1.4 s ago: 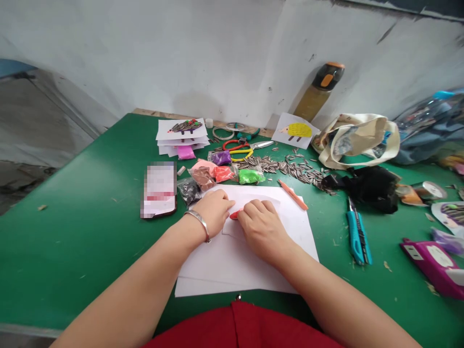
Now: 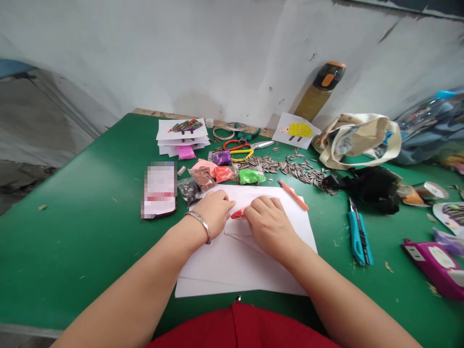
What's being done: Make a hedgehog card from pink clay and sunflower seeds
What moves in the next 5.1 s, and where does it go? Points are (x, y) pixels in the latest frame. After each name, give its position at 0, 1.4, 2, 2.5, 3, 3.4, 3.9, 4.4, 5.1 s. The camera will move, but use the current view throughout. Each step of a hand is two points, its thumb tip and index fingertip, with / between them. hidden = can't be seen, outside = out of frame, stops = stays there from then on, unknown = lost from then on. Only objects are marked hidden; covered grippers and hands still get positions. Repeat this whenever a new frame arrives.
thin dark sculpting stick: (244, 209) (251, 205) (252, 204) (255, 199) (253, 200) (259, 198) (257, 197) (256, 200) (261, 217)
left hand: (230, 212)/(232, 213) (233, 210)/(233, 213) (245, 209)/(235, 212) (236, 206)/(235, 211) (238, 220)/(240, 222) (239, 222)/(240, 222) (239, 226)/(240, 221) (240, 226)/(243, 216) (241, 230)/(242, 220)
right hand: (252, 215)/(251, 221) (259, 206)/(257, 213) (258, 206)/(258, 212) (264, 200)/(262, 207) (262, 202)/(260, 208) (268, 201)/(266, 206) (265, 202)/(261, 204) (263, 204)/(260, 206) (270, 217)/(262, 218)

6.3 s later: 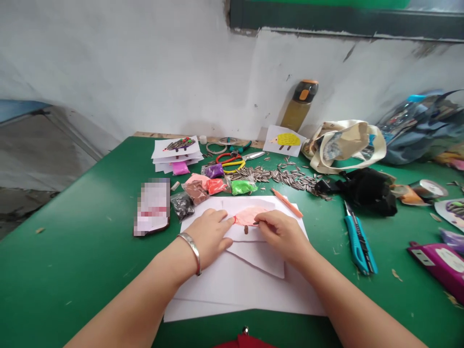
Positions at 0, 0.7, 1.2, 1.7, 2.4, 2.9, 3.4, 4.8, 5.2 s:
thin dark sculpting stick: (254, 225) (253, 225) (256, 226) (258, 227) (258, 226) (257, 225) (257, 224) (268, 213) (267, 214)
left hand: (231, 240)/(236, 224) (234, 240)/(239, 218) (236, 242)/(237, 223) (236, 241)/(240, 224) (236, 244)/(242, 222) (236, 245)/(239, 223) (233, 225)/(234, 226) (240, 219)/(236, 213) (244, 230)/(244, 216)
right hand: (264, 223)/(254, 224) (263, 223)/(254, 224) (267, 225)/(258, 227) (268, 224)/(260, 230) (268, 225)/(260, 230) (268, 224)/(259, 227) (268, 226)/(257, 226) (275, 215)/(268, 215) (274, 215)/(266, 213)

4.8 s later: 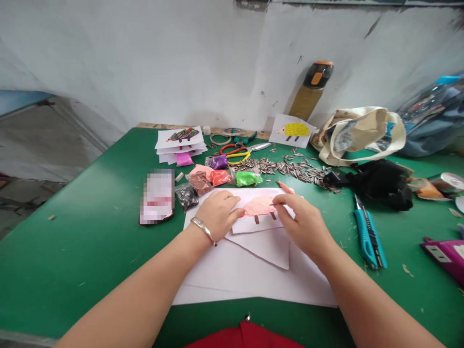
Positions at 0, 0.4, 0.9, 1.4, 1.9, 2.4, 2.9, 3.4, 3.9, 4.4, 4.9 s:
thin dark sculpting stick: (273, 205) (272, 206) (262, 213) hidden hidden hidden (259, 211) (252, 215) hidden hidden hidden
left hand: (244, 210)/(240, 204) (248, 221)/(248, 208) (247, 217)/(245, 215) (244, 216)/(247, 213) (245, 216)/(247, 213) (245, 215)/(247, 215) (243, 216)/(246, 216) (246, 216)/(245, 218) (244, 216)/(246, 214) stops
right hand: (280, 206)/(273, 206) (279, 207)/(271, 204) (269, 211)/(262, 215) (255, 219)/(248, 224) (256, 219)/(248, 223) (256, 217)/(250, 221) (264, 211)/(257, 213) (257, 215)/(259, 223) (255, 217)/(257, 225) (255, 217)/(256, 225) (257, 223)/(254, 229)

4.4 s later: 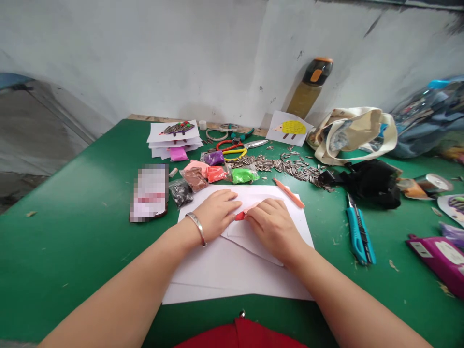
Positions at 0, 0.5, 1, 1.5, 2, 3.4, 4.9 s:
right hand: (250, 215)/(251, 223) (252, 220)/(249, 226) (252, 221)/(248, 227) (246, 218)/(240, 222) (244, 217)/(240, 222) (244, 219)/(240, 223) (255, 216)/(255, 223)

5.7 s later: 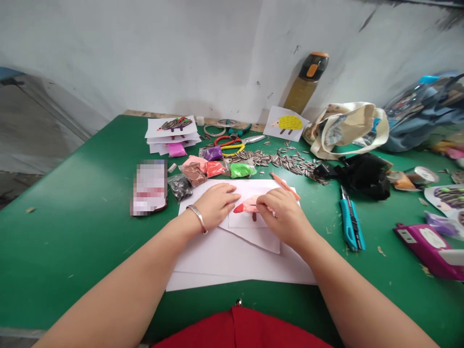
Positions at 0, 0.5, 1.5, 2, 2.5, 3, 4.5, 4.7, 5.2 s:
thin dark sculpting stick: (254, 206) (255, 204) hidden hidden hidden hidden (232, 250) stops
right hand: (262, 203)/(261, 212) (262, 203)/(261, 211) (241, 208)/(239, 213) (239, 209)/(237, 215) (243, 208)/(242, 214) (241, 210)/(238, 216) (243, 247)/(245, 257) stops

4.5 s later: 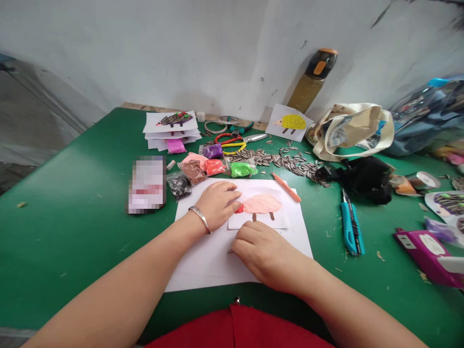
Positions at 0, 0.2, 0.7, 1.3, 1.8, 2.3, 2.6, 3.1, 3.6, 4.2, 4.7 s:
thin dark sculpting stick: (231, 252) (230, 252) (230, 252) (256, 208) (275, 194) (278, 191) (276, 193) (274, 195) (270, 195) stops
left hand: (241, 204)/(243, 199) (242, 206)/(243, 196) (244, 206)/(242, 198) (238, 203)/(242, 200) (238, 206)/(241, 198) (232, 198)/(239, 194) (231, 205)/(239, 209) (222, 207)/(231, 212) (228, 213)/(233, 215) (223, 219)/(232, 215) (218, 232)/(231, 217)
right hand: (242, 249)/(243, 259) (242, 250)/(244, 259) (242, 251)/(245, 259) (264, 209)/(259, 215) (283, 198)/(280, 204) (285, 194)/(281, 197) (285, 196)/(280, 200) (281, 197)/(280, 204) (278, 197)/(275, 201) stops

